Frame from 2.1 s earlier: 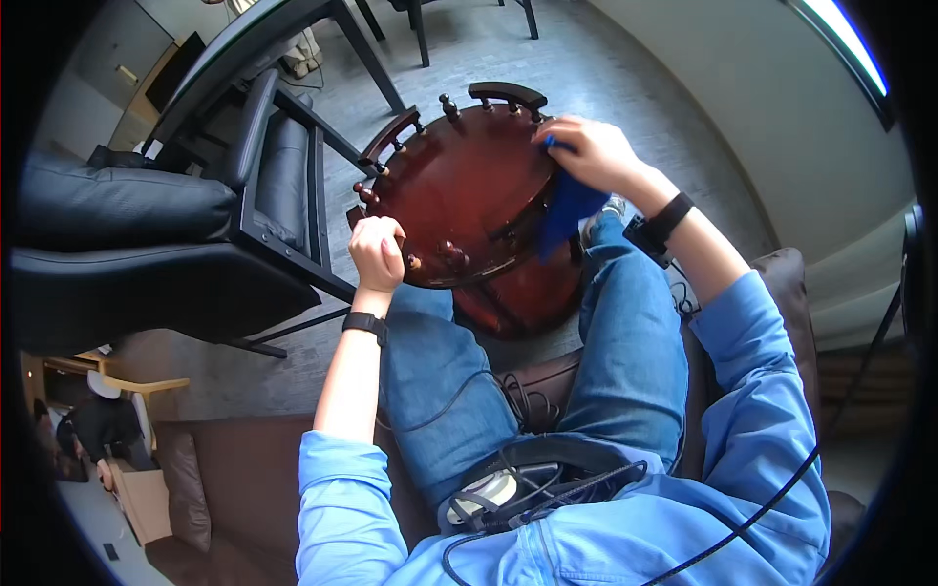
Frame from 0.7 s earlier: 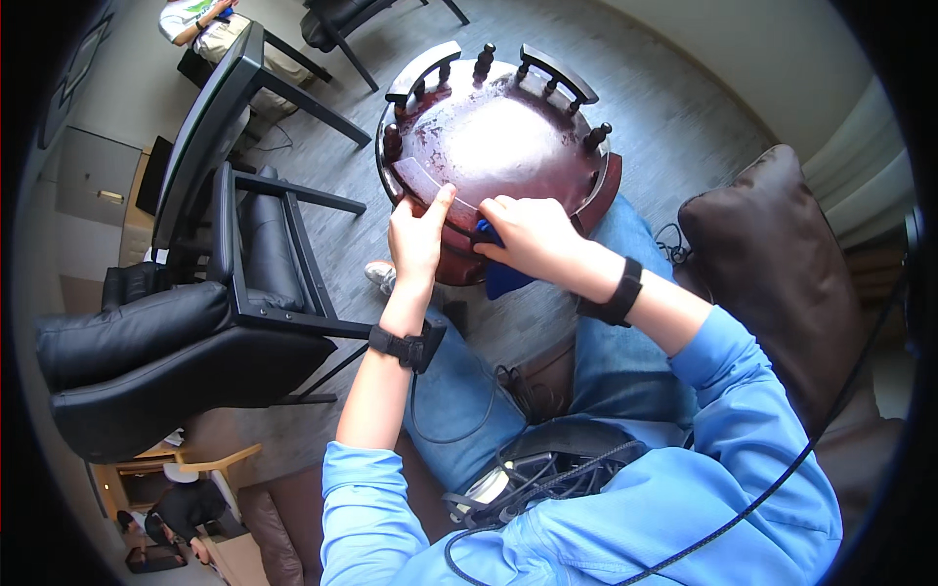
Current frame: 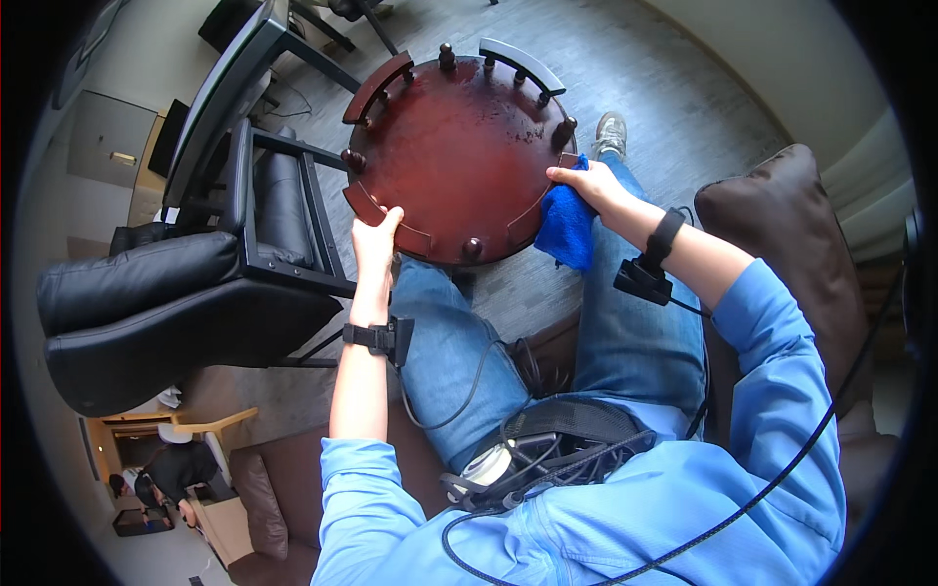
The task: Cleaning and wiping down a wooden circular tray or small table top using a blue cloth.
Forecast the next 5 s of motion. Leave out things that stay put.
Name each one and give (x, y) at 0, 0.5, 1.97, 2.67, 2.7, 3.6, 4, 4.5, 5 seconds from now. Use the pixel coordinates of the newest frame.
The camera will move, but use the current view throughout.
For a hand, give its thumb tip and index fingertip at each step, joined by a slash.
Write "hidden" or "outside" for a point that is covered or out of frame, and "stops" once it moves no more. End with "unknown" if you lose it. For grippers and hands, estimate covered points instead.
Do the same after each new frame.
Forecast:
round dark wooden side table: (457, 158) (446, 187) (451, 176) (447, 182) (448, 184) (486, 230) stops
blue cloth: (566, 223) (560, 230) (547, 117) (590, 121) (596, 127) (516, 260) (536, 264) (538, 253) (548, 277)
left hand: (400, 207)/(383, 202) (403, 250)/(404, 254) (451, 202)/(442, 210) (447, 209)/(447, 229) (441, 211)/(442, 232) (426, 217)/(420, 212) stops
right hand: (548, 171)/(550, 178) (531, 176)/(542, 173) (559, 122)/(537, 103) (605, 78)/(603, 65) (608, 76)/(610, 67) (531, 283)/(517, 241) (549, 301)/(535, 258) (551, 300)/(533, 247) (562, 299)/(534, 276)

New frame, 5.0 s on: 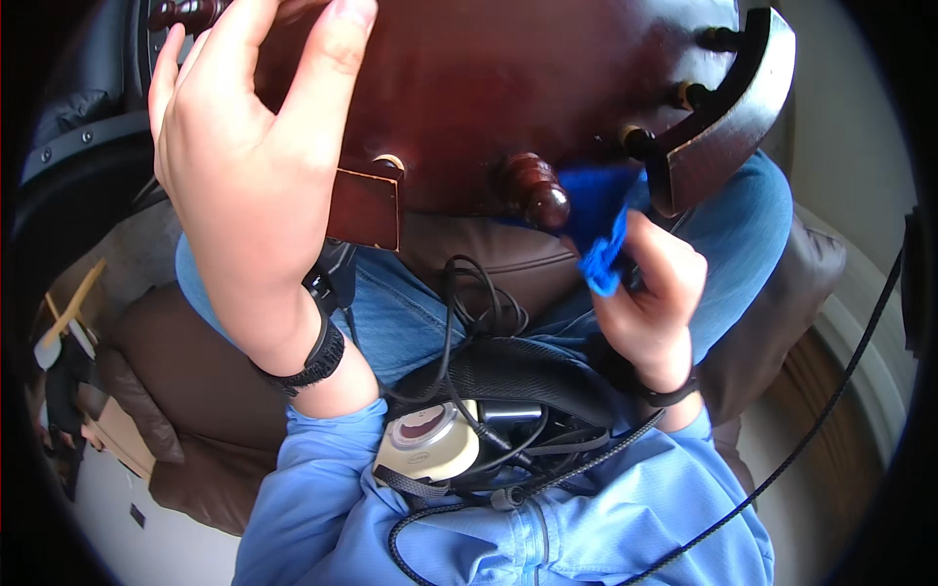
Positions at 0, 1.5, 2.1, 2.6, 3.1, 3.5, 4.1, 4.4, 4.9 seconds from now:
blue cloth: (598, 223) (471, 212) (420, 197) (422, 233) (196, 176) (236, 149) (252, 145) (239, 196) (262, 206)
left hand: (363, 6)/outside (74, 145)/(125, 31) (97, 433)/(115, 406) (352, 277)/(346, 250) (209, 171)/(190, 140) (243, 179)/(207, 121) (283, 186)/(233, 139) (271, 192)/(216, 163) (292, 211)/(247, 182)
right hand: (598, 262)/(584, 221) (490, 297)/(457, 224) (426, 265)/(423, 197) (410, 326)/(365, 299) (432, 297)/(397, 285) (471, 274)/(443, 255) (460, 222)/(455, 162) (453, 212)/(450, 183) (451, 213)/(452, 182)

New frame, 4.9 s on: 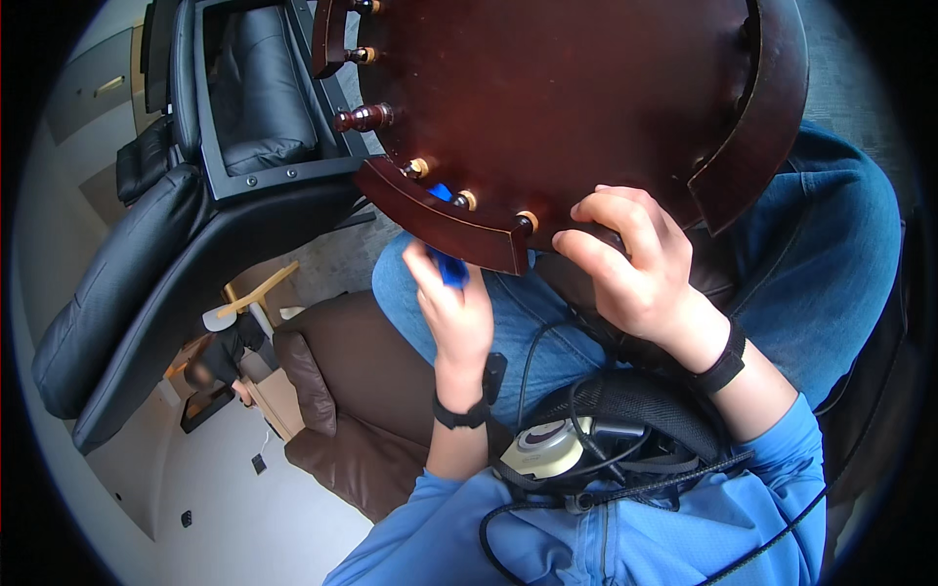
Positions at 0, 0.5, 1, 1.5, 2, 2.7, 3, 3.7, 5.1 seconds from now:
blue cloth: (446, 242) (436, 192) (444, 208) (423, 180) (423, 208) (409, 181) (412, 188) (475, 236) (470, 226)
left hand: (469, 247)/(434, 225) (502, 255)/(435, 212) (463, 288)/(455, 231) (451, 269)/(458, 245) (468, 283)/(479, 272) (455, 247)/(454, 239) (465, 254)/(470, 252) (515, 304)/(515, 293) (498, 316)/(497, 305)
right hand: (575, 256)/(567, 233) (573, 262)/(568, 240) (565, 262)/(559, 246) (566, 255)/(564, 240) (554, 263)/(549, 252) (559, 261)/(556, 246) (554, 262)/(557, 251) (565, 258)/(563, 254) (553, 274)/(556, 259)

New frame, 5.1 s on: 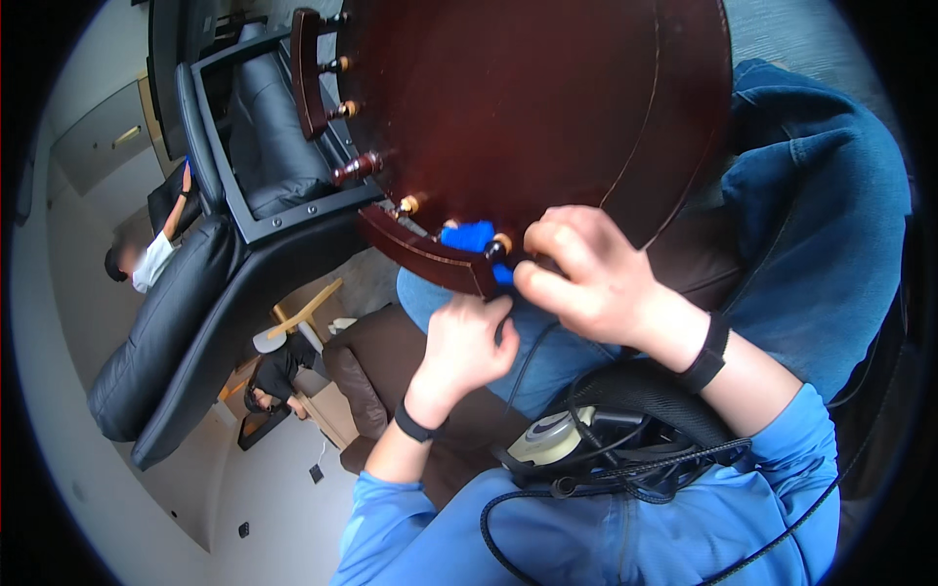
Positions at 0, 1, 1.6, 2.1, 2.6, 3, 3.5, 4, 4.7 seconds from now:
round dark wooden side table: (520, 100) (520, 82) (520, 87) (525, 76) (522, 87) (500, 70) (478, 58) (478, 58) (488, 137)
blue cloth: (472, 242) (462, 222) (480, 252) (466, 213) (478, 251) (482, 231) (538, 382) (770, 77) (744, 135)
left hand: (507, 322)/(505, 312) (538, 290)/(530, 274) (547, 315)/(541, 313) (522, 291)/(512, 295) (536, 324)/(528, 323) (532, 277)/(520, 273) (531, 387)/(524, 371) (448, 164)/(387, 176) (423, 198)/(398, 160)
right hand: (533, 285)/(530, 274) (534, 274)/(527, 261) (533, 277)/(526, 269) (538, 275)/(531, 264) (534, 280)/(526, 267) (553, 262)/(535, 257) (542, 400)/(495, 338) unknown

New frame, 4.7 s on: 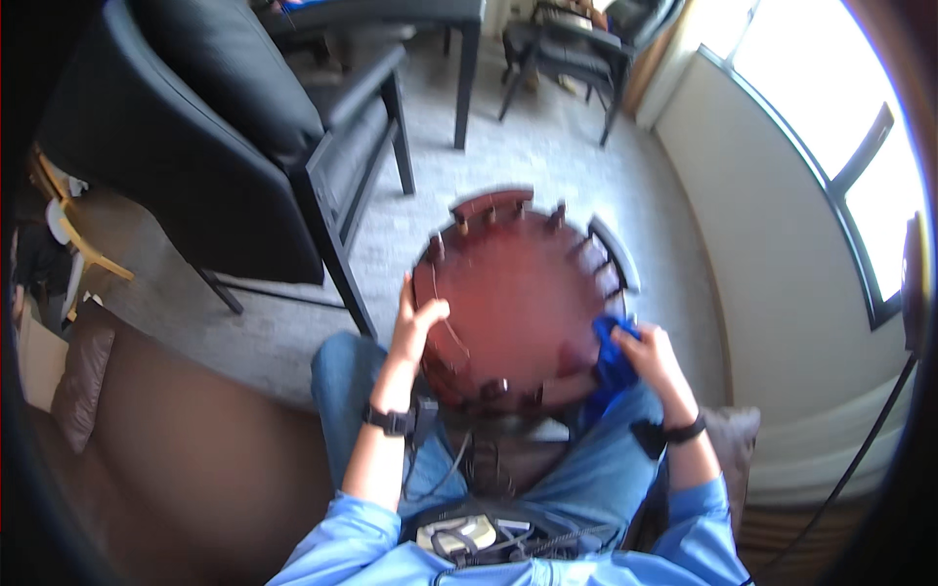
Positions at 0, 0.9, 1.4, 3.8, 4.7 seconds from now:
round dark wooden side table: (520, 308) (504, 304) (498, 302) stops
blue cloth: (613, 359) (541, 286) (530, 289) (512, 290) (521, 332)
left hand: (443, 304)/(421, 272) (447, 272)/(438, 242) stops
right hand: (612, 333)/(617, 340) (519, 246)/(508, 223) (498, 250)/(482, 234) (479, 261)/(461, 236) (523, 377)/(477, 366)

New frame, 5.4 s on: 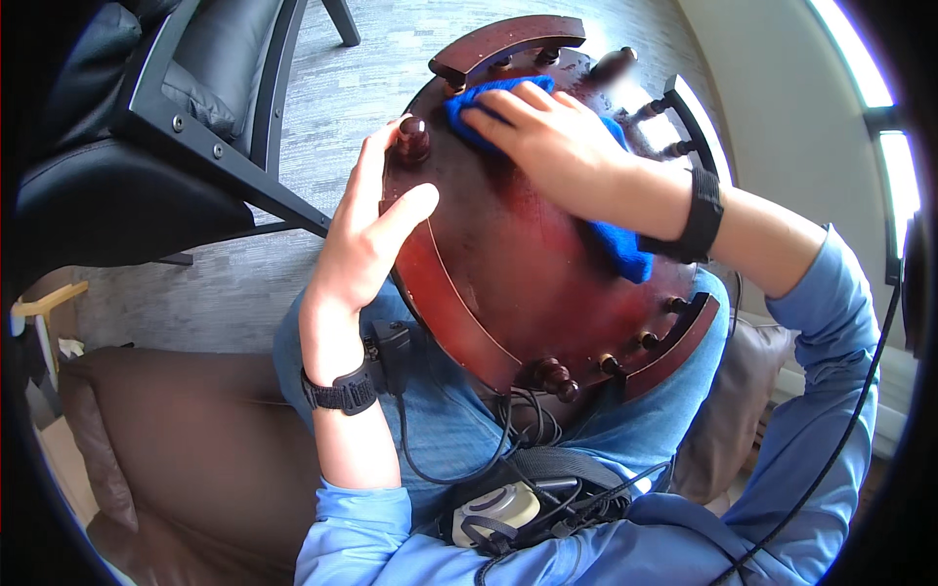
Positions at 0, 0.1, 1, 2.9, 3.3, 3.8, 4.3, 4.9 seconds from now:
round dark wooden side table: (539, 227) (540, 229) (541, 247) (541, 262) (554, 210) (550, 231) (537, 217) (540, 236)
blue cloth: (564, 176) (563, 174) (596, 203) (585, 214) (608, 170) (591, 176) (484, 223) (486, 251)
left hand: (431, 186)/(409, 123) (434, 188)/(411, 124) (419, 186)/(408, 125) (401, 182)/(392, 126) (406, 185)/(393, 107) (437, 194)/(420, 133) (393, 113)/(414, 85) (403, 148)/(417, 103)
right hand: (524, 153)/(465, 112) (524, 160)/(468, 123) (568, 164)/(506, 147) (518, 336)/(493, 333) (581, 275)/(532, 277) (528, 218)/(470, 187) (523, 212)/(427, 214) (509, 248)/(437, 251)

